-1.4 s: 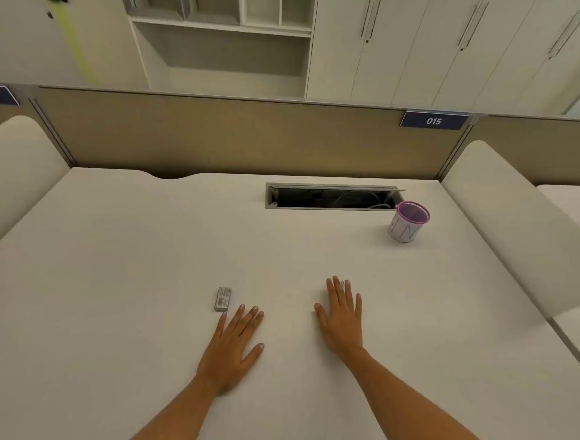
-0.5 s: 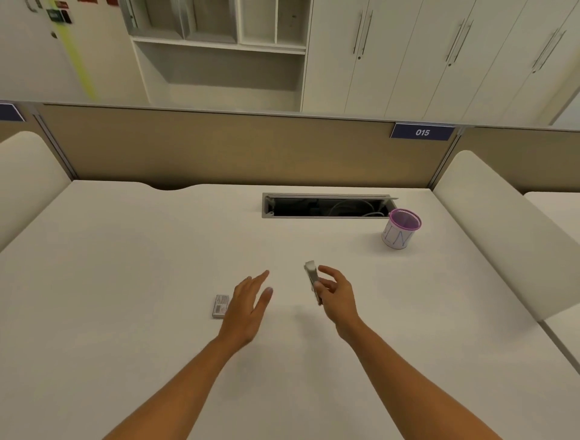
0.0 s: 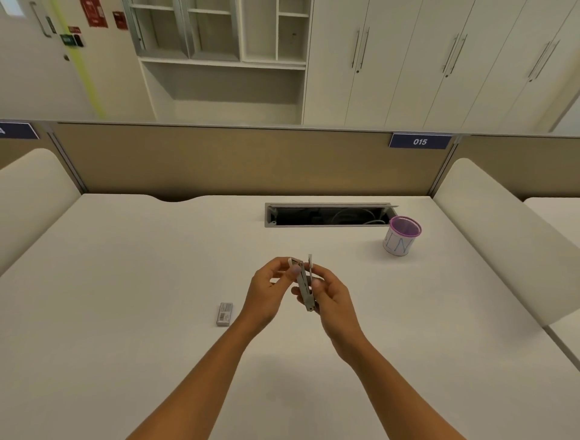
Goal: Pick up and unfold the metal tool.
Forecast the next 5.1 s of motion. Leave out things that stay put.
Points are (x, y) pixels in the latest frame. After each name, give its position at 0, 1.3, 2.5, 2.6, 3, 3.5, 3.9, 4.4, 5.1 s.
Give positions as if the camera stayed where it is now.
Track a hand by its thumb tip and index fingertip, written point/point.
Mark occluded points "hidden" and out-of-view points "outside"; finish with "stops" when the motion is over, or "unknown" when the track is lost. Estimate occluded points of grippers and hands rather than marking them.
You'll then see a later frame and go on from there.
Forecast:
small metal stapler: (305, 285) (298, 263) (302, 272) (303, 271) (308, 269) (309, 276) (306, 273) (305, 271) (307, 267)
left hand: (297, 264)/(303, 263) (309, 269)/(308, 250) (313, 275)/(306, 256) (313, 276)/(305, 255) (323, 277)/(311, 249) (304, 264)/(316, 254) (293, 260)/(301, 285) (285, 258)/(297, 276) (287, 252)/(304, 262)
right hand: (314, 275)/(303, 263) (300, 278)/(293, 258) (305, 275)/(286, 266) (305, 273)/(288, 266) (297, 282)/(304, 261) (300, 281)/(297, 265) (302, 279)/(292, 272) (299, 274)/(291, 269) (300, 271)/(293, 257)

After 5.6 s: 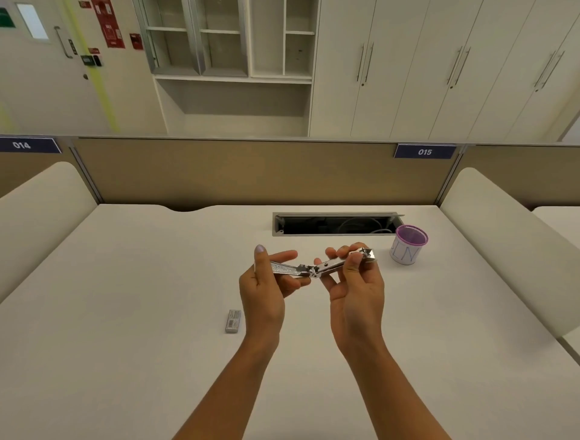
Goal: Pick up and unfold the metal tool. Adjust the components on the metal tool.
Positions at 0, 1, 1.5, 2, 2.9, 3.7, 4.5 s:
small metal stapler: (314, 270) (319, 257) (304, 287) (285, 299) (278, 285) (275, 281) (289, 296)
left hand: (260, 249)/(291, 251) (313, 277)/(319, 280) (307, 271)/(306, 252) (275, 270)/(286, 246) (280, 274)/(288, 257) (229, 269)/(249, 245) (272, 293)/(278, 304)
right hand: (352, 251)/(343, 247) (336, 243)/(336, 226) (310, 250)/(307, 242) (278, 266)/(274, 256) (282, 272)/(269, 268) (319, 260)/(317, 251) (327, 271)/(323, 263)

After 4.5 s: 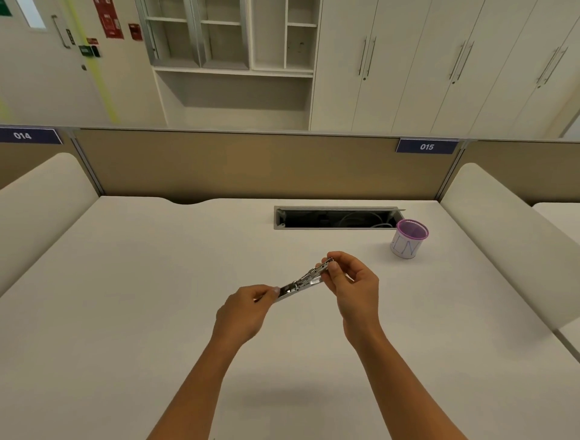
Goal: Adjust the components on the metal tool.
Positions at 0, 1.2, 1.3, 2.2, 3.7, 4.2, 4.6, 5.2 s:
small metal stapler: (294, 287) (299, 296) (299, 296) (295, 300) (303, 306) (273, 318) (275, 322) (275, 326)
left hand: (276, 283)/(282, 294) (295, 276)/(309, 305) (293, 278)/(310, 307) (291, 274)/(284, 290) (313, 308)/(310, 297) (285, 283)/(290, 307) (287, 286)/(291, 311) (287, 288)/(290, 312)
right hand: (331, 262)/(327, 254) (317, 273)/(309, 270) (319, 274)/(310, 270) (328, 270)/(320, 264) (340, 284)/(300, 272) (302, 273)/(301, 267) (293, 281)/(299, 269) (302, 285)/(298, 273)

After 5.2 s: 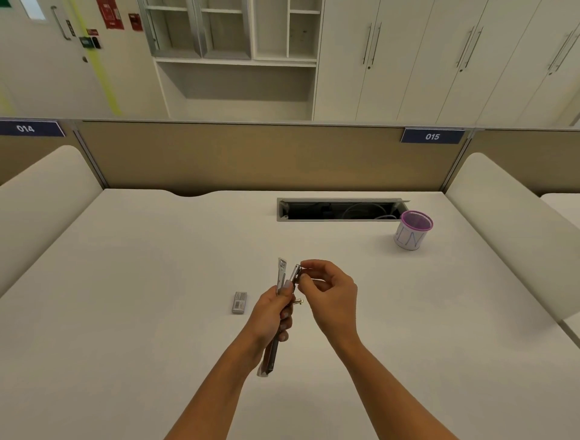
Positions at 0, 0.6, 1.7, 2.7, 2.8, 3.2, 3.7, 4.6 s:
small metal stapler: (278, 316) (277, 319) (275, 322) (273, 327) (273, 326) (274, 314) (301, 296) (284, 313)
left hand: (290, 279)/(293, 303) (287, 278)/(289, 299) (286, 282)/(287, 303) (283, 284)/(287, 304) (282, 284)/(289, 304) (285, 273)/(286, 295) (315, 297)/(306, 301) (300, 273)/(300, 300)
right hand: (304, 275)/(301, 264) (290, 275)/(290, 266) (289, 278)/(291, 272) (284, 285)/(284, 273) (283, 285)/(283, 275) (302, 268)/(298, 267) (343, 263)/(308, 257) (306, 263)/(299, 266)

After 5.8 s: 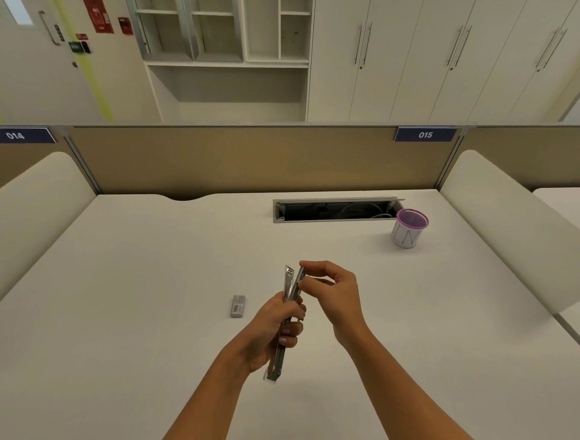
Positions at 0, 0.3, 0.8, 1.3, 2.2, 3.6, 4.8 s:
left hand: (304, 312)/(303, 306) (301, 316)/(299, 308) (307, 324)/(304, 316) (304, 319)/(298, 307) (302, 309)/(296, 301) (292, 286)/(298, 301) (294, 292)/(292, 308)
right hand: (300, 281)/(299, 264) (303, 283)/(300, 269) (305, 288)/(306, 279) (309, 283)/(302, 273) (306, 282)/(305, 267) (298, 280)/(304, 271) (300, 283)/(296, 280)

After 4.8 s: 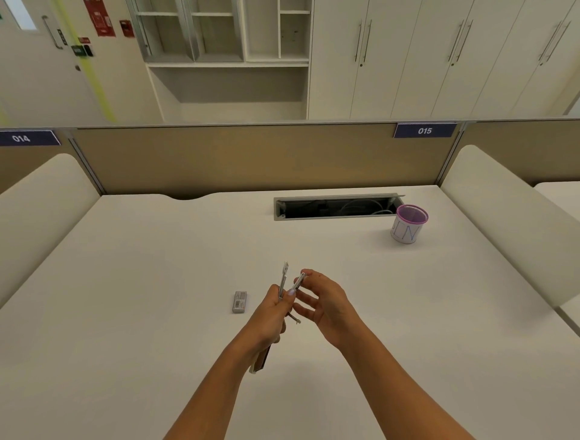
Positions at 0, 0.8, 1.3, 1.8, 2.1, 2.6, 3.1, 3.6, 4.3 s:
small metal stapler: (278, 316) (317, 303) (288, 316) (284, 314) (284, 316) (284, 322) (281, 328) stops
left hand: (293, 286)/(291, 302) (316, 302)/(312, 290) (298, 285)/(305, 299) (287, 277)/(304, 285) (287, 279)/(298, 294) (291, 285)/(300, 298) (289, 290)/(295, 308) (288, 291)/(300, 300) (288, 290)/(296, 307)
right hand: (299, 277)/(295, 274) (343, 268)/(310, 261) (337, 261)/(307, 260) (296, 274)/(294, 261) (292, 274)/(291, 258) (292, 277)/(294, 271) (297, 279)/(300, 276) (297, 281)/(286, 288) (293, 282)/(288, 291)

